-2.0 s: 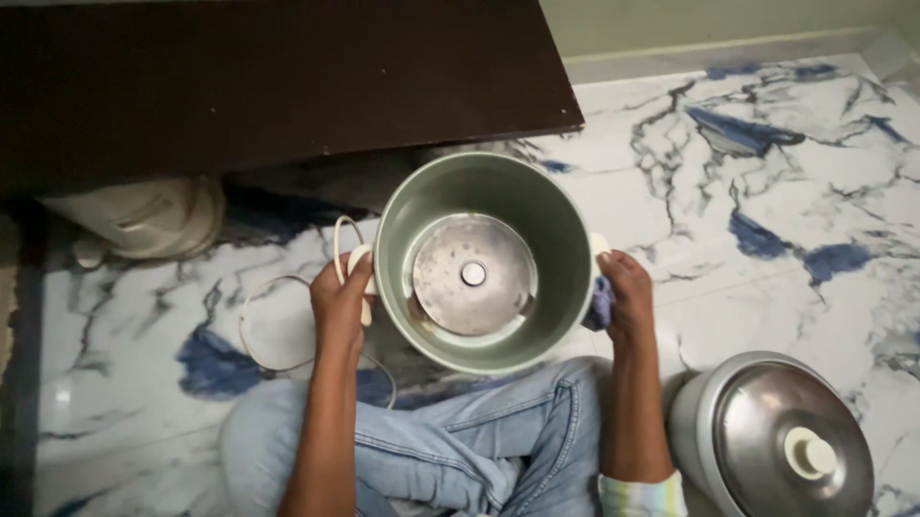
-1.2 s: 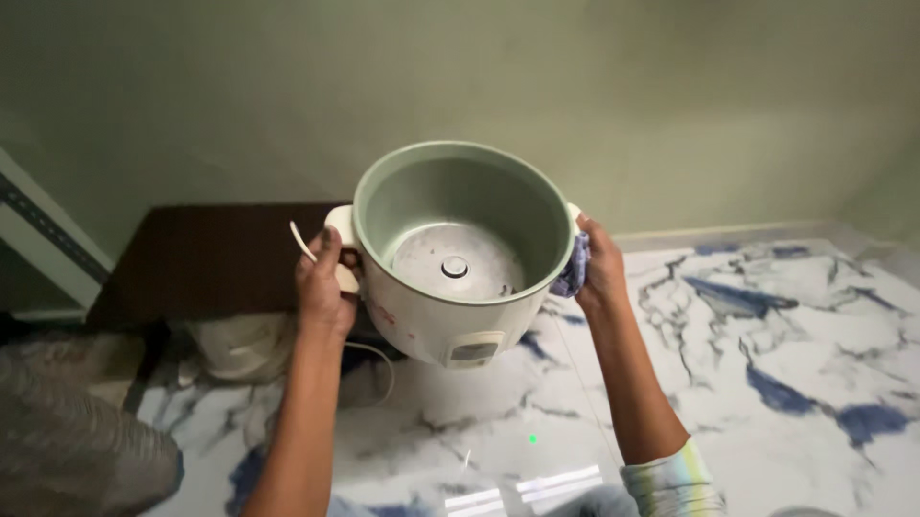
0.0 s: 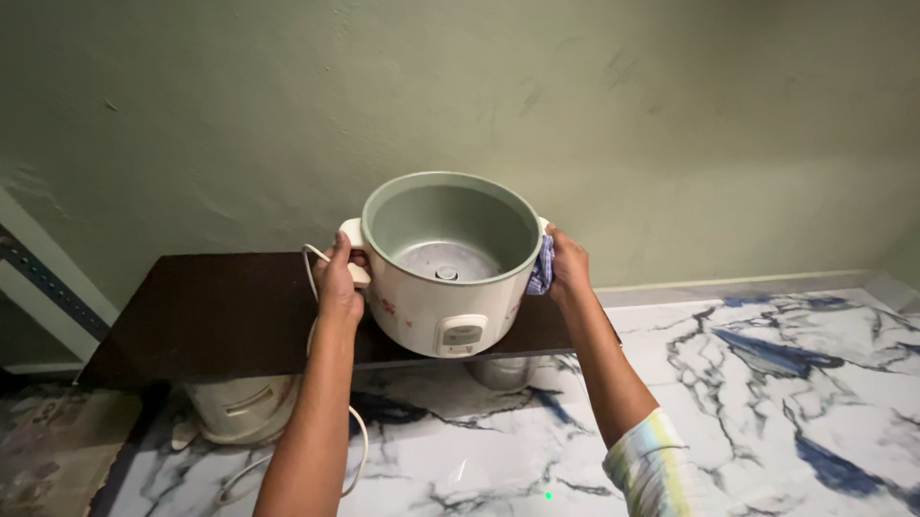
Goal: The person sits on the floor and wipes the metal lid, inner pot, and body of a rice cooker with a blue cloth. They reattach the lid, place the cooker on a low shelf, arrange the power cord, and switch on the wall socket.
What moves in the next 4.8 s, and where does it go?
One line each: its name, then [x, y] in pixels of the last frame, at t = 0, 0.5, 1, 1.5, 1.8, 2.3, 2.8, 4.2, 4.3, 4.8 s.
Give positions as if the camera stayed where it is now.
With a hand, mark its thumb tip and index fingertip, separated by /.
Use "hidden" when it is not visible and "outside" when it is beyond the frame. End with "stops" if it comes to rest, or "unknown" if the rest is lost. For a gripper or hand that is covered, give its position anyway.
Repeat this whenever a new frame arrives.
white rice cooker body: [448, 267] [448, 274] [426, 269] stops
white power cord with plug: [356, 274] [354, 286] [348, 363] [279, 393] [256, 338] [213, 82] stops
blue checked cloth: [540, 267] [543, 269] [559, 308] [545, 358] [535, 392] [566, 431] outside outside outside outside
left hand: [342, 232]/[356, 237] [340, 240]/[356, 245] [336, 308]/[331, 293] [275, 346]/[269, 331] [270, 320]/[275, 314] [297, 298]/[272, 271] [650, 500]/[654, 482] outside outside [644, 489]/[644, 484]
right hand: [550, 225]/[540, 227] [551, 226]/[540, 234] [577, 264]/[562, 269] [557, 308]/[543, 313] [538, 341]/[524, 346] [575, 377]/[557, 380] [731, 511]/[731, 498] outside outside outside

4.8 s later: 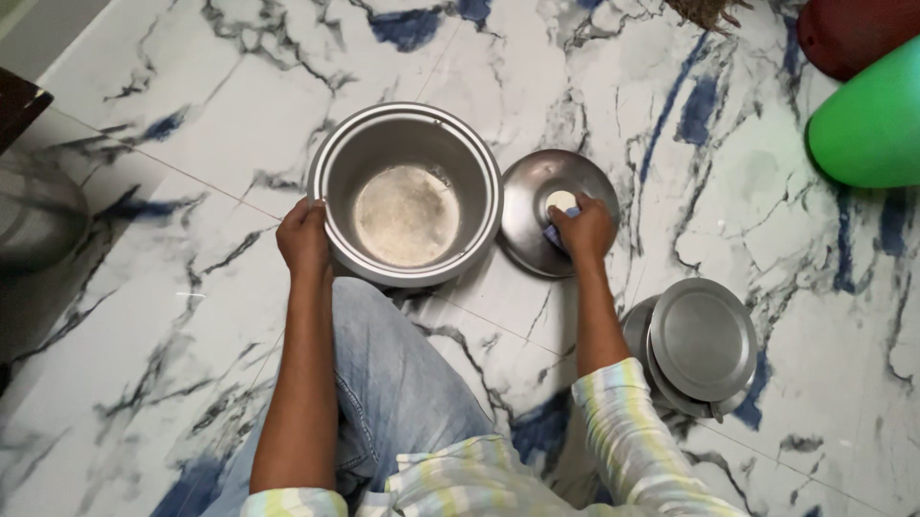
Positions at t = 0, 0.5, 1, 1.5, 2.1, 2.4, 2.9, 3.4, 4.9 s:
blue checked cloth: [561, 225] [565, 216] [519, 196] [491, 144] outside outside hidden hidden hidden
steel lid with white knob: [558, 211] [558, 210] [553, 179] stops
grey metal inner pot: [405, 195] [403, 168] [359, 134] [182, 66] hidden hidden hidden hidden hidden
left hand: [318, 202]/[319, 194] [300, 186]/[305, 173] [223, 137]/[233, 131] outside/[41, 65] unknown
right hand: [551, 210]/[579, 197] [552, 203]/[581, 187] [516, 132]/[506, 133] [474, 57]/[466, 57] outside outside unknown

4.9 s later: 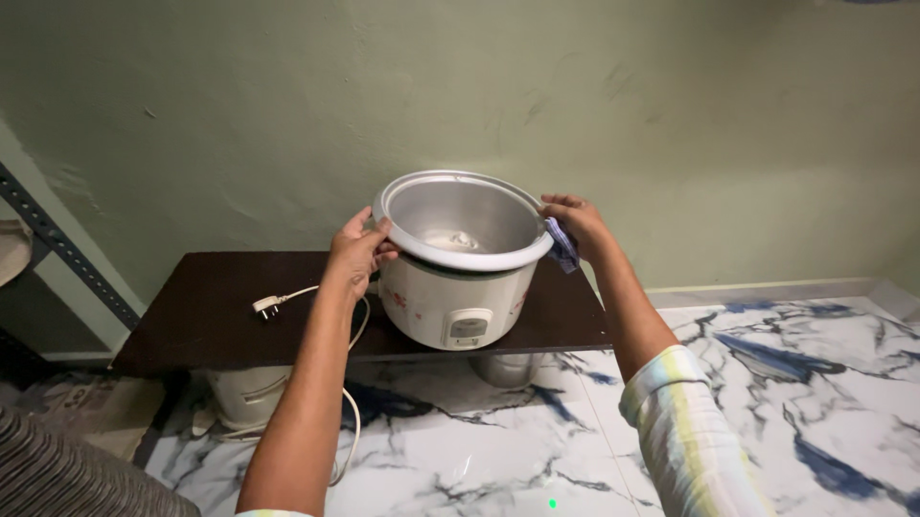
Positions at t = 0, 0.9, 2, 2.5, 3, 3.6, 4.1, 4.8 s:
blue checked cloth: [562, 244] [561, 261] [581, 356] [573, 398] [588, 428] [611, 443] [637, 466] [680, 485]
grey metal inner pot: [461, 223] [464, 238] [450, 245] stops
left hand: [388, 219]/[368, 209] [394, 238]/[379, 216] [498, 345]/[493, 330] [567, 374]/[564, 368] [572, 420]/[575, 400] [611, 430]/[611, 426] [630, 454]/[628, 438] [673, 485]/[672, 455]
right hand: [544, 209]/[542, 199] [542, 227]/[538, 219] [596, 338]/[592, 334] [576, 390]/[573, 377] [619, 413]/[618, 404] [627, 421]/[623, 400] [645, 449]/[647, 450] [693, 480]/[676, 476]

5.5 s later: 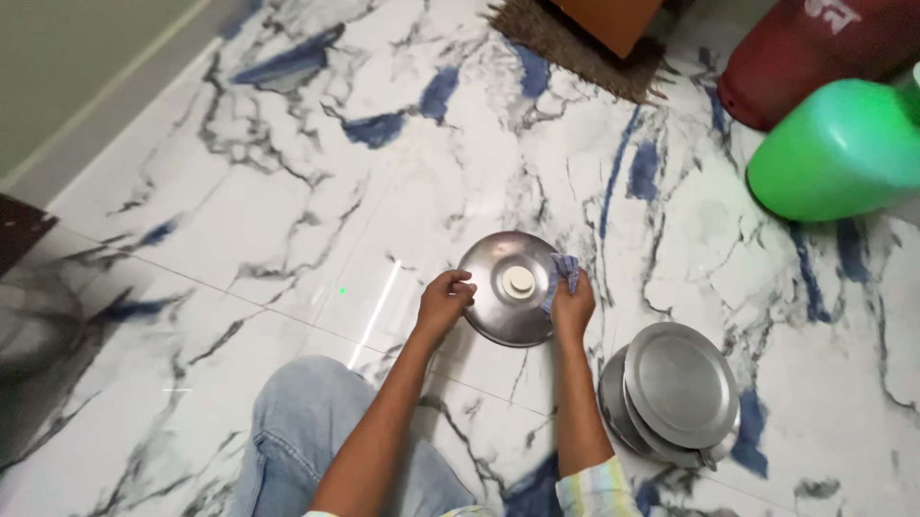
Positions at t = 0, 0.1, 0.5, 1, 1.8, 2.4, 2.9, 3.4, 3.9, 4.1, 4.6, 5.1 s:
blue checked cloth: [563, 276] [569, 266] [535, 265] [564, 280] [554, 277] [494, 206] [217, 128] outside outside outside outside outside
steel lid with white knob: [513, 287] [513, 287] [521, 280] [502, 290] [481, 271] [388, 238] outside outside outside outside outside outside
left hand: [474, 287]/[471, 276] [479, 284]/[473, 271] [472, 283]/[459, 272] [458, 279]/[444, 278] [422, 261]/[428, 260] [284, 247]/[303, 241] outside unknown
right hand: [558, 277]/[564, 265] [568, 275]/[569, 258] [545, 274]/[540, 253] [562, 281]/[564, 276] [544, 266]/[538, 265] [481, 199]/[479, 197] [176, 117]/[183, 108] outside outside outside outside outside

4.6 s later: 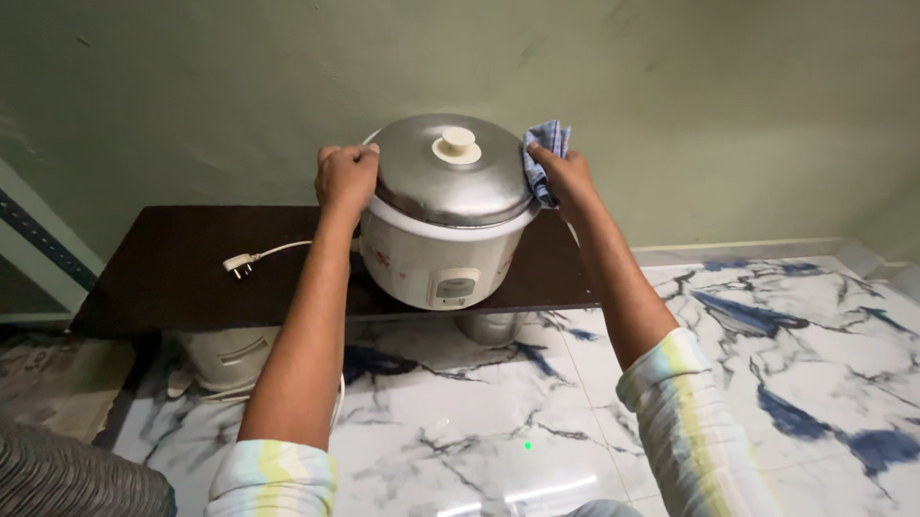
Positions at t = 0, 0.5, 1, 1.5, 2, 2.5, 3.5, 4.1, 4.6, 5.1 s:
blue checked cloth: [543, 158] [542, 157] [535, 158] [525, 171] [508, 175] [453, 228] [525, 176] [485, 221] [515, 227] [479, 244]
left hand: [372, 144]/[366, 152] [365, 143]/[362, 149] [376, 158]/[368, 142] [383, 168]/[373, 155] [416, 199]/[385, 169] [439, 246]/[439, 184] [446, 238]/[436, 186] [440, 229]/[433, 179] [458, 236]/[433, 179] [444, 256]/[429, 194]
right hand: [535, 146]/[532, 156] [532, 148]/[531, 157] [524, 161]/[529, 161] [512, 176]/[527, 174] [512, 187]/[511, 172] [475, 229]/[455, 212] [536, 191]/[523, 160] [491, 234]/[475, 210] [521, 246]/[519, 215] [491, 253]/[482, 227]

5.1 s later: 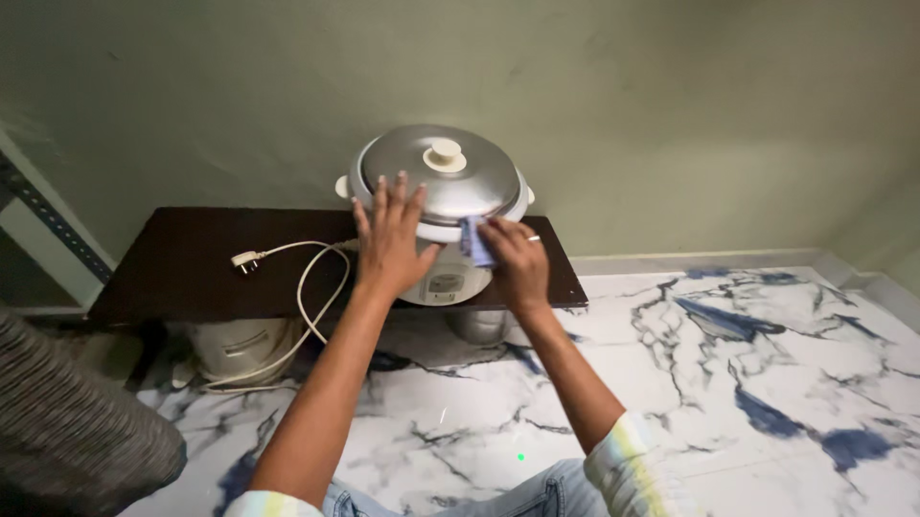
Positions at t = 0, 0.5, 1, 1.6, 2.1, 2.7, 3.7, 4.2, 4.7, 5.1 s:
blue checked cloth: [477, 240] [464, 245] [476, 211] [495, 143] [394, 149] [469, 218] [492, 311] [496, 293] [460, 264] [425, 229]
left hand: [442, 251]/[425, 187] [436, 237]/[426, 187] [440, 236]/[428, 189] [438, 239]/[422, 192] [456, 247]/[447, 205] [440, 244]/[402, 192] [465, 265]/[423, 203] [438, 266]/[420, 213] [397, 275]/[391, 252] [365, 277]/[365, 261]
right hand: [489, 249]/[480, 222] [479, 238]/[460, 219] [483, 227]/[448, 208] [504, 150]/[495, 144] [406, 148]/[398, 146] [470, 240]/[444, 231] [489, 339]/[496, 295] [485, 315]/[465, 294] [457, 305]/[434, 286] [406, 266]/[386, 234]

